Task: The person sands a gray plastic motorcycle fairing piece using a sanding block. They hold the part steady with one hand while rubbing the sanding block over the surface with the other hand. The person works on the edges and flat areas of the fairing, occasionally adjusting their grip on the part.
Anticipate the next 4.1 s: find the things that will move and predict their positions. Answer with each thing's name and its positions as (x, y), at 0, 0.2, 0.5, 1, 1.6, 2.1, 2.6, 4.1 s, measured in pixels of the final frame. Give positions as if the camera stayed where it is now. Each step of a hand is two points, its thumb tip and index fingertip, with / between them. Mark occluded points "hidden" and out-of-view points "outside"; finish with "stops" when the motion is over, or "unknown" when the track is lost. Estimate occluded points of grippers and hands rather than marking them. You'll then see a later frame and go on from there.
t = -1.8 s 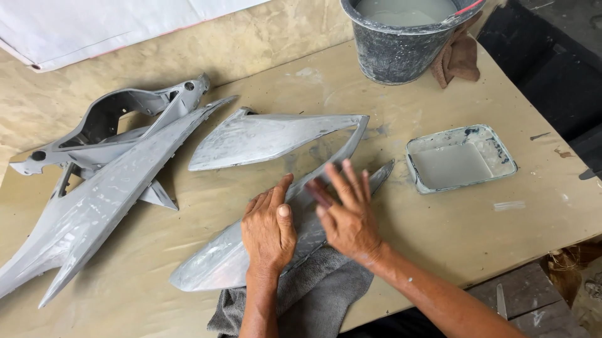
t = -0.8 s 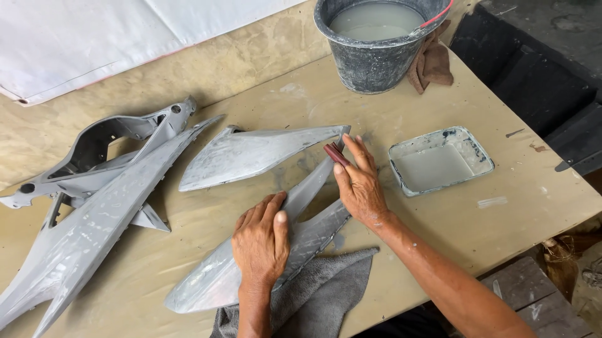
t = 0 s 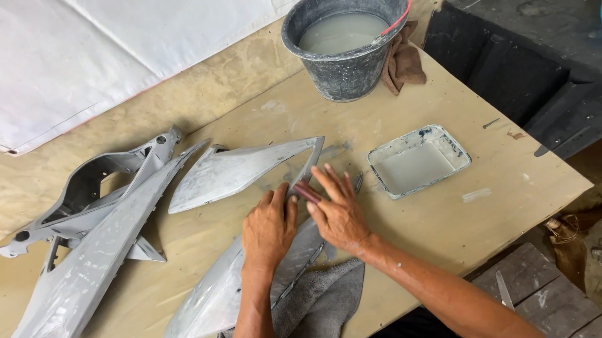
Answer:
maroon sanding block: (307, 192) (324, 158) (316, 172) (319, 152) (318, 169) (321, 163) (321, 154) (320, 161)
right hand: (312, 201)/(307, 193) (322, 170)/(321, 155) (317, 183)/(315, 179) (320, 166)/(317, 154) (319, 181)/(314, 167) (321, 175)/(315, 163) (322, 167)/(318, 154) (318, 174)/(314, 160)

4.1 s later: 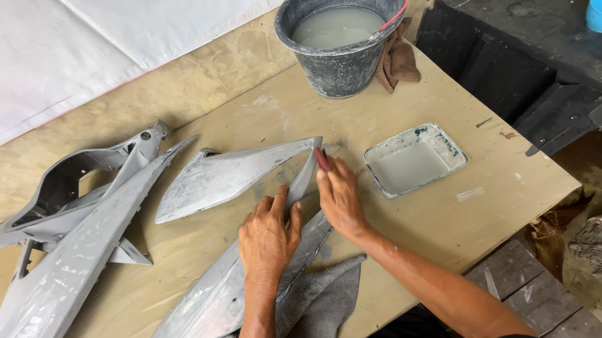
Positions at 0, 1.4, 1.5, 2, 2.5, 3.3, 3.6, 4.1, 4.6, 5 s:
maroon sanding block: (322, 160) (321, 149) (324, 144) (309, 145) (313, 146) (313, 180) (318, 167) (310, 189) (309, 198) (307, 200)
left hand: (294, 203)/(281, 186) (296, 203)/(285, 187) (296, 202)/(286, 187) (297, 201)/(285, 187) (297, 202)/(286, 188) (296, 202)/(284, 187) (296, 202)/(284, 187) (286, 201)/(283, 187) (281, 200)/(283, 191) (278, 201)/(284, 189)
right hand: (319, 172)/(314, 157) (321, 163)/(321, 156) (323, 155)/(324, 151) (310, 154)/(306, 150) (314, 156)/(312, 148) (314, 190)/(312, 183) (318, 178)/(316, 176) (311, 199)/(306, 191) (310, 209)/(304, 197) (307, 211)/(301, 198)

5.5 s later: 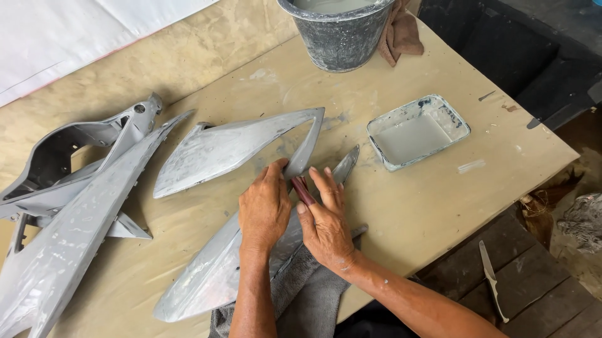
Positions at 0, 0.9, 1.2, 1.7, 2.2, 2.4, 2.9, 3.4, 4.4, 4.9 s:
maroon sanding block: (303, 191) (323, 129) (311, 163) (323, 129) (310, 171) (314, 164) (316, 149) (315, 152) (315, 152) (313, 146)
left hand: (276, 180)/(285, 165) (275, 179)/(285, 165) (275, 179)/(285, 166) (276, 179)/(286, 165) (274, 180)/(284, 165) (274, 181)/(284, 166) (274, 181)/(284, 167) (274, 181)/(284, 168) (261, 168)/(280, 159) (262, 171)/(279, 161)
right hand: (300, 206)/(295, 188) (319, 140)/(318, 132) (311, 173)/(307, 158) (319, 141)/(319, 132) (310, 182)/(306, 167) (311, 176)/(309, 159) (313, 161)/(311, 147) (312, 163)/(309, 156) (314, 165)/(311, 146) (312, 158)/(306, 143)

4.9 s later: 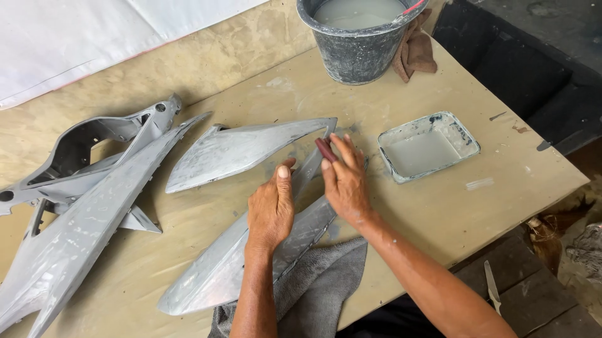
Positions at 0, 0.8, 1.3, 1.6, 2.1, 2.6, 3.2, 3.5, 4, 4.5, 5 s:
maroon sanding block: (325, 150) (301, 197) (326, 161) (311, 183) (309, 185) (309, 175) (325, 162) (315, 183) (318, 177) (314, 186) (311, 188)
left hand: (278, 170)/(293, 162) (274, 171)/(289, 158) (294, 189)/(290, 172) (300, 197)/(286, 174) (301, 194)/(284, 174) (299, 194)/(281, 175) (298, 194)/(282, 175) (297, 196)/(281, 177) (284, 196)/(281, 173) stops
right hand: (325, 161)/(319, 147) (301, 210)/(294, 192) (327, 174)/(321, 156) (313, 194)/(308, 183) (309, 198)/(303, 182) (310, 183)/(308, 176) (324, 174)/(322, 163) (317, 191)/(313, 181) (316, 191)/(312, 178) (312, 198)/(307, 181) (309, 199)/(303, 181)

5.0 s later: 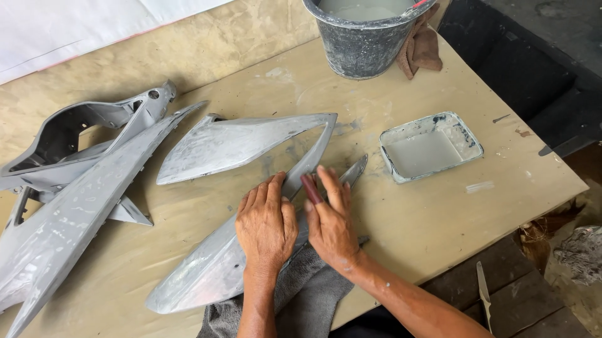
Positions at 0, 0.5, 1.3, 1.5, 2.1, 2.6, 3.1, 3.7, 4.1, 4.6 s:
maroon sanding block: (311, 189) (324, 167) (322, 173) (331, 149) (334, 146) (339, 134) (342, 117) (342, 128) (339, 128) (336, 131)
left hand: (281, 200)/(283, 176) (281, 199)/(284, 178) (289, 199)/(282, 176) (295, 197)/(282, 177) stops
right hand: (309, 201)/(303, 182) (318, 181)/(318, 162) (317, 188)/(316, 168) (325, 162)/(326, 144) (328, 161)/(328, 143) (336, 147)/(332, 142) (342, 126)/(337, 114) (342, 137)/(338, 124) (338, 140)/(336, 130) (334, 145)/(331, 131)

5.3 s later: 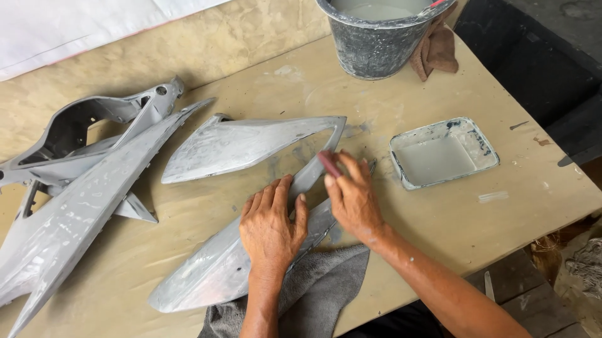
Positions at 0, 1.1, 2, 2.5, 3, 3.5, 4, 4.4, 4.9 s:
maroon sanding block: (330, 164) (310, 189) (327, 159) (353, 169) (421, 138) (437, 144) (435, 144) (432, 130) (329, 175)
gray forked fairing piece: (260, 242) (261, 239) (260, 240) (255, 241) (251, 231) (251, 231) (251, 231) (251, 231) (249, 236)
left hand: (299, 194)/(289, 178) (281, 193)/(283, 174) (293, 191)/(287, 177) (298, 191)/(291, 174) (405, 173)/(407, 156) (430, 152)/(419, 152) (424, 149)/(422, 147) (409, 152)/(410, 139) (260, 204)/(254, 184)
right hand: (329, 175)/(323, 168) (312, 197)/(316, 199) (324, 174)/(329, 175) (351, 179)/(351, 180) (423, 146)/(436, 152) (438, 156)/(439, 151) (436, 157)/(441, 155) (435, 135)/(440, 137) (328, 191)/(323, 177)

